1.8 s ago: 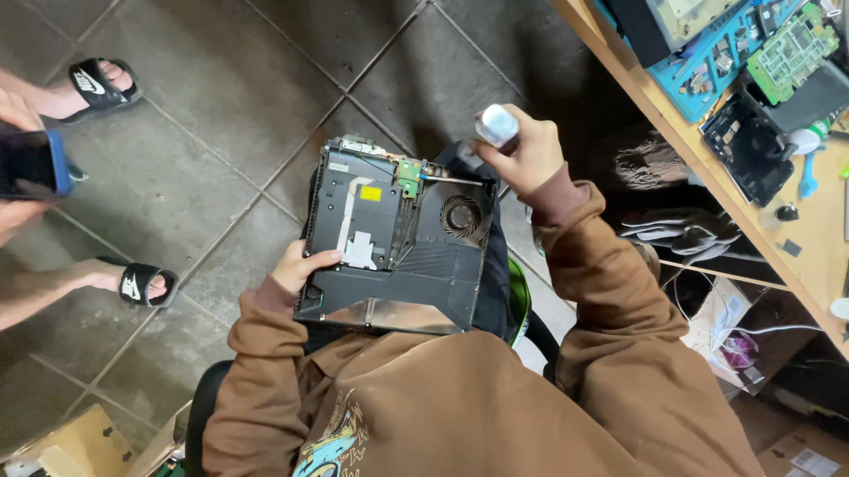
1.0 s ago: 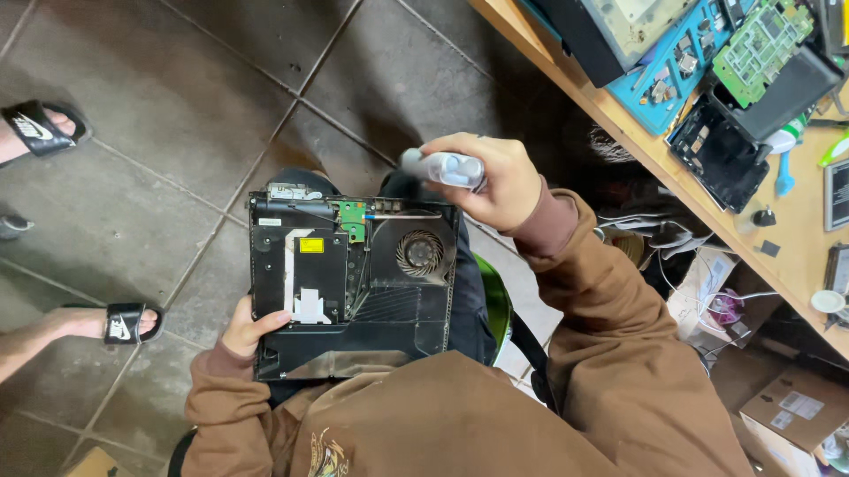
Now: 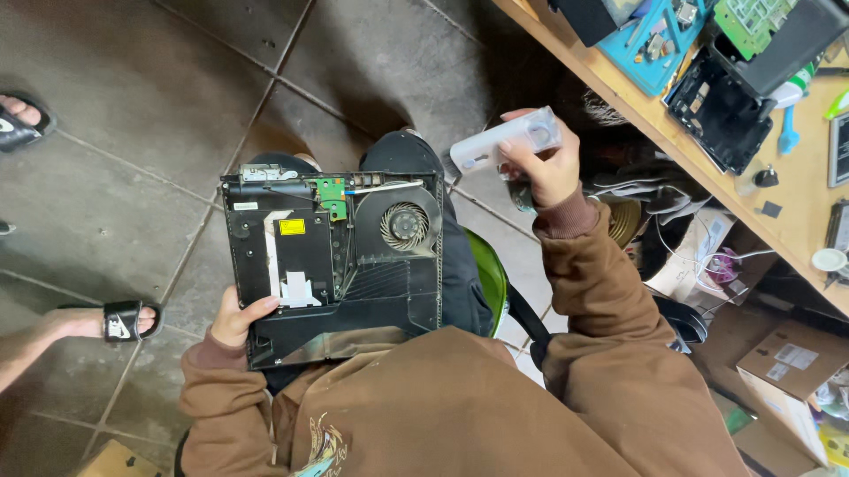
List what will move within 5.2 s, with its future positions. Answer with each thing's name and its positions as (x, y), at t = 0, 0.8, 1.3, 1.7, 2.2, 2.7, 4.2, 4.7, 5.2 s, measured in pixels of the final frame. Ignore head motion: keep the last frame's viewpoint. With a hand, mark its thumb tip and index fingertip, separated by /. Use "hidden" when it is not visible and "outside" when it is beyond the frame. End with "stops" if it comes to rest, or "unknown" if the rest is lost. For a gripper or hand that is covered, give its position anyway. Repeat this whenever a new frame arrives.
opened black game console: (338, 265) (338, 266) (342, 263) (351, 259) (321, 224) (324, 191) (333, 198) (343, 192) (343, 196)
white handheld cleaning brush: (501, 142) (507, 221) (522, 283) (544, 296) (555, 275) (411, 243) (416, 68) (231, 229) (207, 284)
left hand: (285, 303)/(278, 301) (288, 304)/(280, 300) (291, 305)/(284, 310) (299, 296)/(281, 301) (277, 286)/(270, 286) (304, 253)/(285, 256) (303, 260)/(292, 244) (320, 234)/(317, 234) (320, 242)/(316, 230)
right hand: (498, 150)/(508, 123) (489, 238)/(496, 213) (506, 296)/(517, 276) (527, 306)/(544, 286) (535, 291)/(561, 266) (406, 259)/(411, 231) (404, 84)/(404, 55) (236, 244)/(218, 221) (198, 301)/(197, 269)

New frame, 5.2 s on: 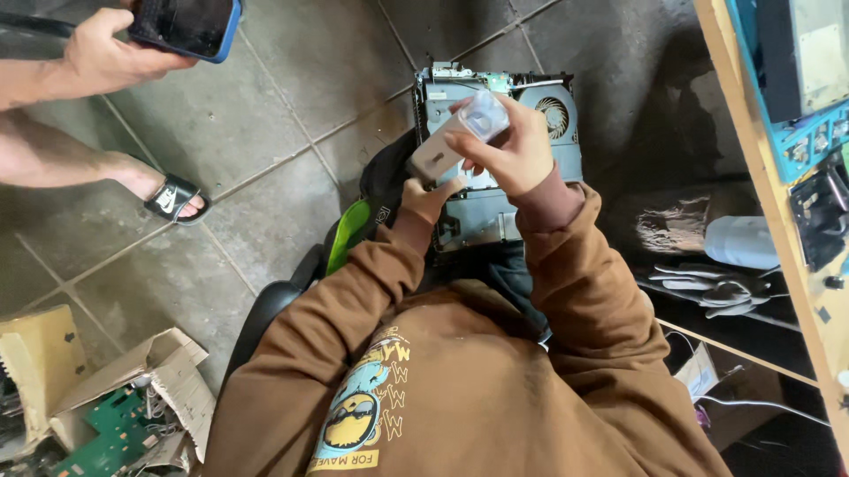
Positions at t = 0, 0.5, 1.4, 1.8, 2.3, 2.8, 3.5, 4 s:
white handheld cleaning brush: (458, 136) (475, 131) (472, 120) (444, 71) (413, 120) (413, 161) (395, 136) (395, 58)
left hand: (464, 187)/(448, 184) (466, 187)/(453, 190) (464, 187)/(458, 187) (465, 189)/(452, 188) (463, 185)/(436, 191) (479, 206)/(461, 179) (479, 220)/(455, 188) (470, 201)/(464, 190)
right hand: (447, 143)/(453, 124) (466, 136)/(472, 119) (470, 151)/(456, 125) (427, 95)/(435, 75) (414, 149)/(407, 124) (402, 172)/(399, 151) (400, 164)/(394, 131) (391, 80)/(383, 57)

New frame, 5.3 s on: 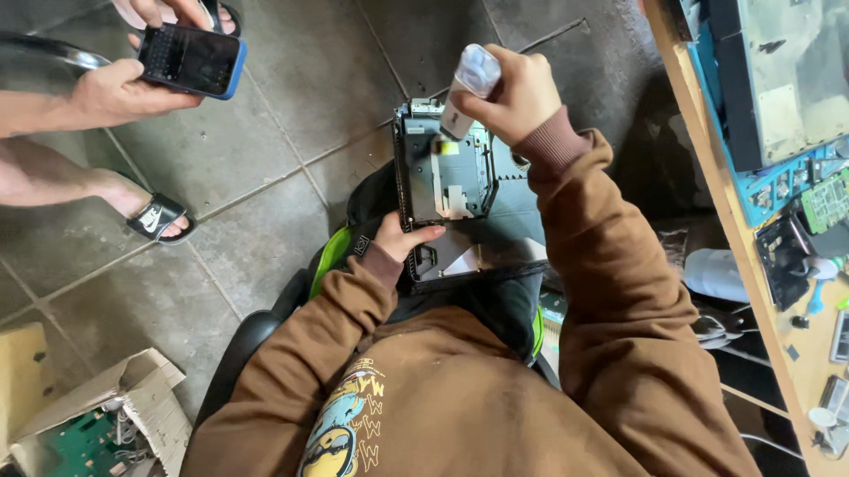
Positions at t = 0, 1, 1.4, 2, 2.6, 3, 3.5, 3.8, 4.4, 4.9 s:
white handheld cleaning brush: (467, 93) (466, 154) (564, 179) (459, 212) (475, 201) (482, 233) (499, 230) (504, 241) (488, 167) (481, 120)
left hand: (447, 237)/(443, 218) (450, 211)/(436, 213) (453, 217)/(432, 218) (450, 218)/(432, 222) (452, 217)/(437, 219) (456, 217)/(437, 216) (450, 219)/(435, 222) (449, 218)/(435, 222) (450, 209)/(434, 207) (440, 218)/(434, 216)
right hand: (460, 102)/(485, 98) (454, 172)/(462, 146) (562, 169)/(560, 159) (472, 231)/(465, 205) (484, 229)/(480, 199) (486, 258)/(477, 234) (497, 254)/(483, 242) (500, 262)/(488, 250) (472, 182)/(474, 162) (469, 125)/(468, 120)

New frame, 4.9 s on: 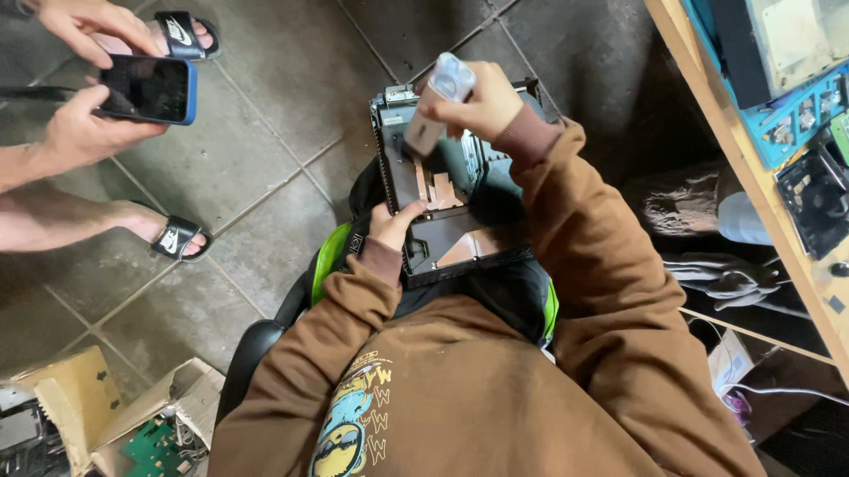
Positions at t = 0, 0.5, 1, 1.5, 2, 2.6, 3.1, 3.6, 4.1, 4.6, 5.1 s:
opened black game console: (467, 186) (465, 183) (467, 184) (466, 187) (468, 185) (466, 184) (466, 185) (452, 180) (451, 190) (467, 256) (475, 261)
white handheld cleaning brush: (436, 106) (412, 32) (455, 45) (494, 55) (491, 131) (487, 125) (490, 121) (596, 227) outside outside hidden
left hand: (425, 210)/(421, 208) (426, 209)/(421, 204) (425, 210)/(420, 208) (424, 209)/(418, 203) (433, 209)/(420, 211) (433, 207)/(418, 208) (433, 208)/(417, 207) (416, 206)/(400, 196) (418, 216)/(408, 211) (417, 283)/(409, 264) (436, 285)/(416, 275)
right hand: (424, 114)/(423, 109) (392, 36)/(411, 39) (445, 49)/(444, 45) (478, 56)/(487, 52) (491, 159)/(491, 142) (489, 155)/(488, 138) (491, 151)/(488, 135) (575, 230)/(590, 191) outside outside/(848, 272) (522, 231)/(540, 186)

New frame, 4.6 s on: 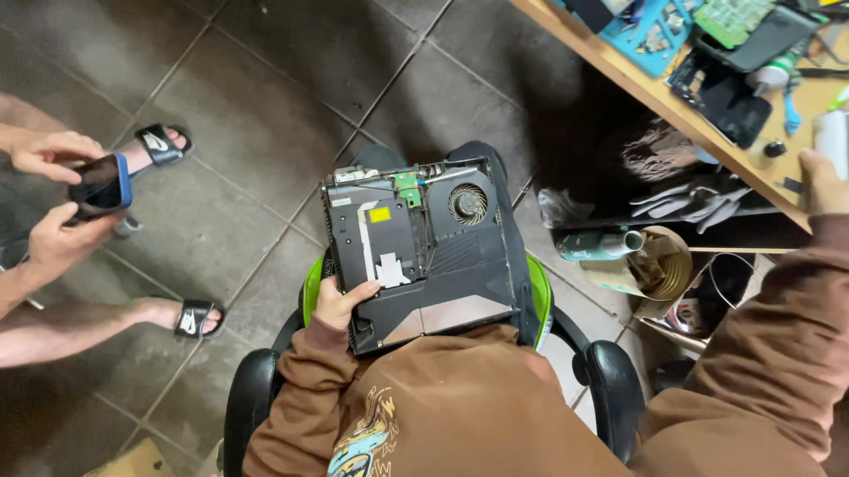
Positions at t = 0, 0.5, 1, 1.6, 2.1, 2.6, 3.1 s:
opened black game console: (422, 254) (423, 254) (417, 258) (412, 252) (407, 260) stops
left hand: (378, 291)/(372, 278) (388, 287)/(370, 284) (386, 294)/(371, 287) (381, 290)/(369, 281) (334, 284)/(323, 305) (334, 268)/(330, 273) (338, 276)/(329, 276)
right hand: (799, 134)/(802, 153) (442, 211)/(442, 165) (410, 196)/(410, 142) (405, 187)/(405, 137) (513, 139)/(511, 136) (468, 165)/(471, 164) (471, 169)/(473, 164)

